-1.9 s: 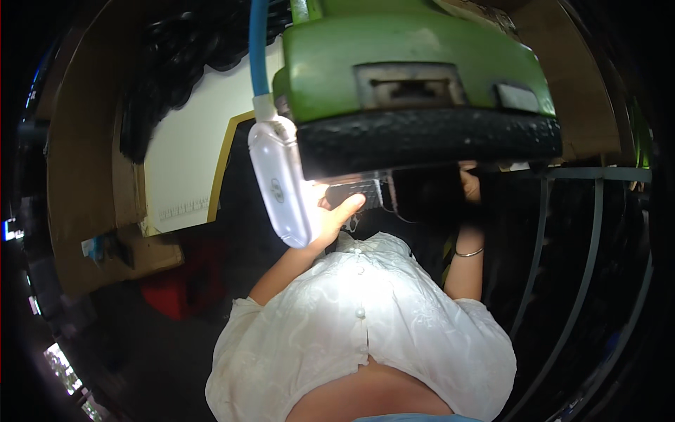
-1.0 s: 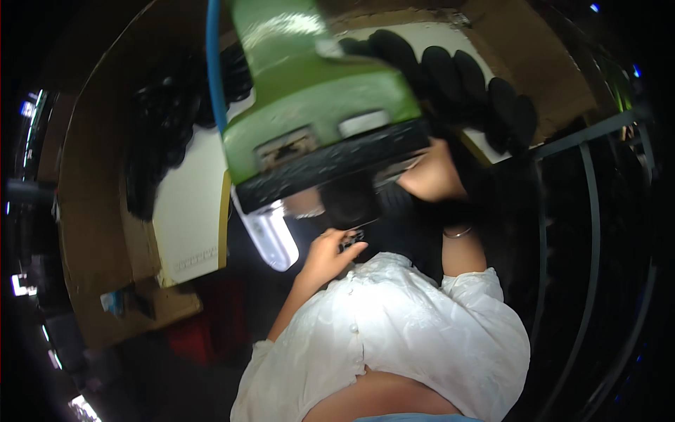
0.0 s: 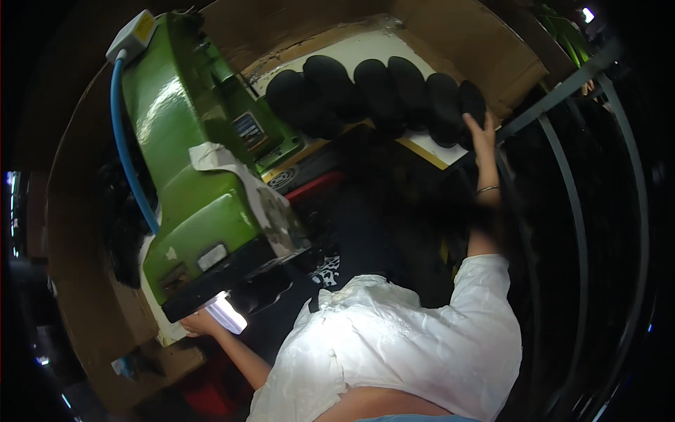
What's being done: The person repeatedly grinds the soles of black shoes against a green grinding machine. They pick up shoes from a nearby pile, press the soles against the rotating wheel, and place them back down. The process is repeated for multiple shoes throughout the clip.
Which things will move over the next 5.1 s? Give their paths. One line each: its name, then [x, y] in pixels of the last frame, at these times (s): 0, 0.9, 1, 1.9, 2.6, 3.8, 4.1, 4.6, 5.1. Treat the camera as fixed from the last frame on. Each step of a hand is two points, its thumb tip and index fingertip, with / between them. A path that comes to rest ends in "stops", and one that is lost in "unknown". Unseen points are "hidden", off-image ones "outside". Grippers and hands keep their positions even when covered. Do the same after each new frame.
black shoe sole: [472, 105] [451, 74] [447, 78] hidden hidden hidden hidden hidden hidden
black shoe sole: hidden hidden hidden [153, 280] [328, 271] [342, 255] [333, 253] [333, 254] [299, 268]
black shoe sole: hidden hidden hidden [170, 262] [173, 280] stops
left hand: [190, 301]/[179, 304] [184, 269]/[163, 271] [165, 265]/[138, 266] [186, 283]/[168, 283] [319, 286]/[303, 270] [348, 269]/[319, 258] [337, 249]/[326, 239] [324, 261]/[310, 250] [264, 284]/[250, 271]
right hand: [466, 114]/[484, 111] [478, 90]/[467, 84] [474, 102]/[469, 97] [424, 147]/[419, 134] [337, 283]/[330, 265] [342, 286]/[334, 273] [326, 294]/[315, 279] [390, 242]/[379, 227] [322, 253]/[310, 227]

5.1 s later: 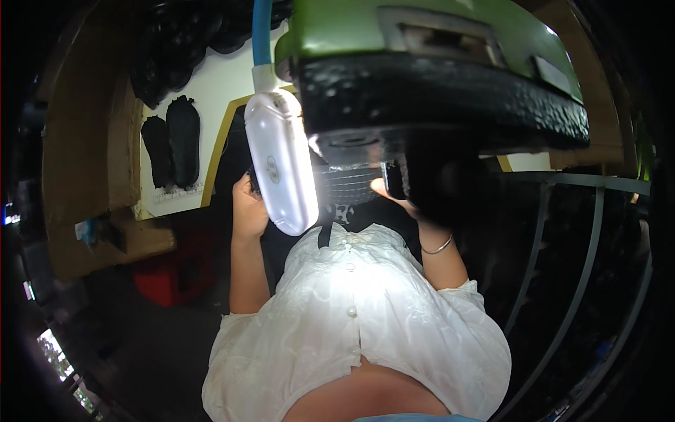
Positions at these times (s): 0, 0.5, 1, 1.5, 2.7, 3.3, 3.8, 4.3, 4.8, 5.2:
black shoe sole: [343, 186] [366, 178] [331, 183] [334, 185] [451, 145] hidden hidden hidden hidden hidden
black shoe sole: [184, 141] [184, 141] [184, 141] [184, 141] [184, 141] [169, 144] [357, 202] [363, 198] [344, 190] [345, 181]
left hand: [289, 188]/[280, 166] [379, 188]/[370, 175] [329, 201]/[315, 167] [347, 199]/[339, 175] [336, 193]/[328, 177] [209, 164]/[188, 158] [374, 219]/[367, 188] [368, 190]/[363, 169] [309, 192]/[299, 172] [374, 195]/[361, 166]
right hand: [376, 182]/[385, 148] [379, 193]/[383, 163] [421, 191]/[420, 166] [352, 186]/[371, 130] [409, 150]/[410, 134] [440, 39]/[437, 22] [355, 214]/[352, 193] [398, 222]/[398, 200] [384, 195]/[384, 164] [358, 182]/[360, 151]

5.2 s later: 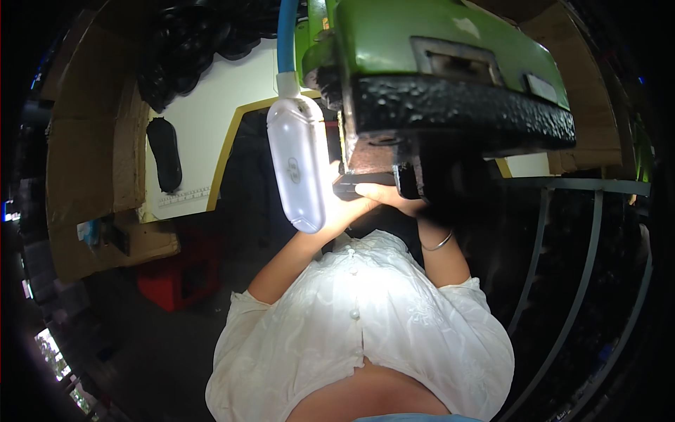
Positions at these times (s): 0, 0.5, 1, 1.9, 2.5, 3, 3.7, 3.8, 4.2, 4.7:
black shoe sole: [361, 186] [450, 175] [324, 184] [488, 45] hidden hidden hidden hidden hidden hidden
black shoe sole: [164, 154] [164, 154] [164, 154] [164, 154] [273, 174] [383, 195] [373, 193] [368, 193] [378, 179] [387, 187]
left hand: [382, 201]/[369, 172] [373, 187]/[367, 169] [303, 204]/[292, 186] [239, 156]/[227, 146] [295, 193]/[290, 177] [399, 202]/[387, 167] [325, 192]/[313, 170] [317, 201]/[308, 181] [378, 198]/[363, 164] [367, 193]/[356, 168]
right hand: [367, 188]/[369, 158] [455, 176]/[456, 155] [366, 192]/[368, 157] [454, 56]/[458, 40] [371, 182]/[377, 166] [351, 228]/[352, 207] [400, 212]/[404, 185] [386, 208]/[390, 180] [364, 191]/[367, 167] [450, 181]/[453, 163]

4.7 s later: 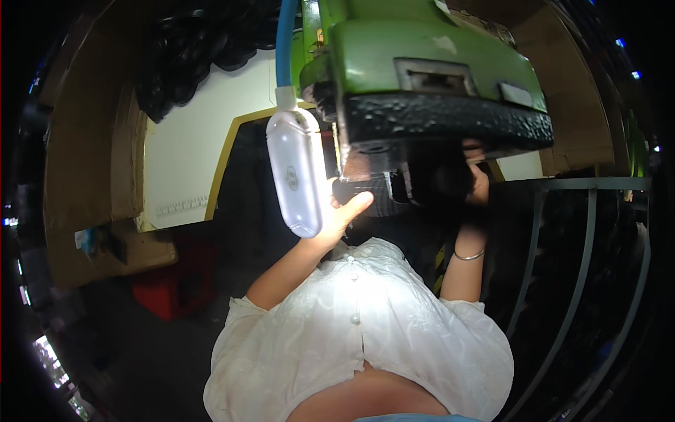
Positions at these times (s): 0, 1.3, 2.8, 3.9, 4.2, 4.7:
black shoe sole: [382, 194] [538, 74] hidden hidden hidden hidden
black shoe sole: hidden hidden [160, 157] [375, 201] [377, 210] [356, 200]
left hand: [363, 201]/[352, 176] [335, 211]/[334, 200] [180, 183]/[152, 165] [385, 206]/[374, 189] [380, 206]/[375, 183] [311, 206]/[304, 186]
right hand: [443, 187]/[446, 169] [547, 90]/[552, 90] [421, 162]/[426, 150] [350, 235]/[349, 214] [395, 237]/[395, 219] [384, 208]/[384, 189]

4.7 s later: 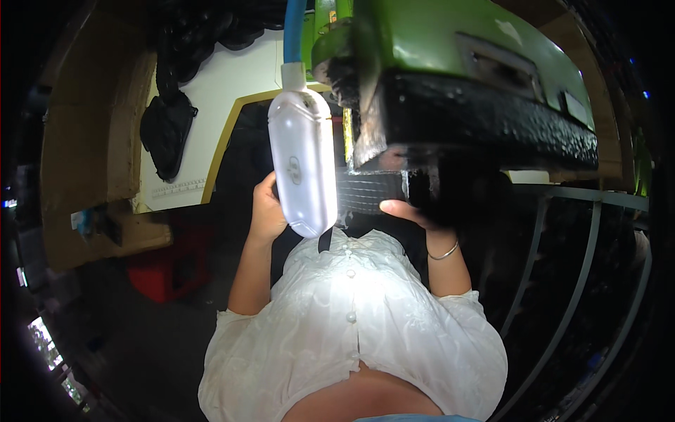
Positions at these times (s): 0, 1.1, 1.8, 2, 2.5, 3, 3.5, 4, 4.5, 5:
black shoe sole: [361, 193] [351, 186] [360, 186] [362, 207] [362, 186] [372, 178] [576, 124] [539, 105] hidden hidden
black shoe sole: [164, 134] [164, 134] [164, 134] [164, 134] [164, 134] [166, 131] [167, 128] [168, 126] [278, 182] [379, 198]
left hand: [313, 196]/[307, 174] [307, 182]/[294, 163] [339, 198]/[331, 178] [371, 214]/[366, 198] [356, 184]/[347, 165] [351, 197]/[351, 196] [240, 142]/[228, 135] [185, 153]/[164, 143] [277, 171]/[272, 155] [398, 191]/[386, 170]
right hand: [390, 203]/[391, 184] [411, 189]/[414, 166] [421, 192]/[428, 161] [371, 215]/[374, 194] [416, 182]/[411, 168] [349, 188]/[357, 158] [569, 135]/[577, 130] [529, 133]/[525, 125] [381, 196]/[388, 176] [342, 228]/[342, 202]

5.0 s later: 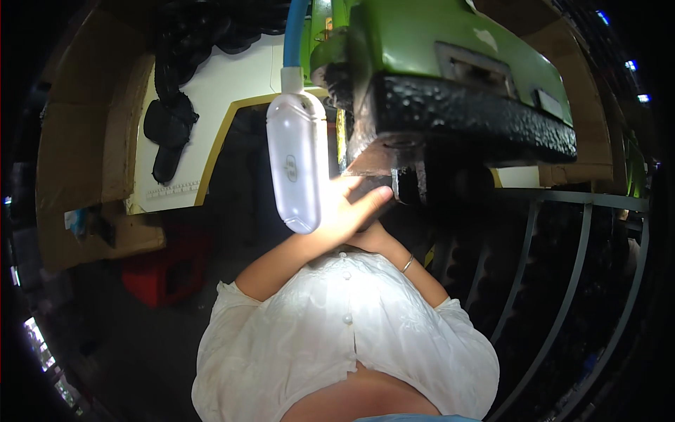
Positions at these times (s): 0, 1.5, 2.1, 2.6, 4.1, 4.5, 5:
black shoe sole: [369, 200] [430, 201] [342, 188] [389, 220] hidden hidden hidden
black shoe sole: [168, 121] [168, 121] [168, 121] [168, 121] [161, 118] [236, 182] [358, 204]
left hand: [388, 195]/[376, 174] [351, 189]/[350, 176] [296, 202]/[283, 172] [372, 241]/[374, 223] [170, 126]/[154, 128] [223, 187]/[224, 168] [372, 194]/[358, 192]
right hand: [334, 233]/[333, 206] [354, 212]/[352, 186] [387, 198]/[390, 174] [351, 208]/[348, 159] [408, 167]/[412, 156] [358, 194]/[358, 164] [328, 234]/[329, 211]

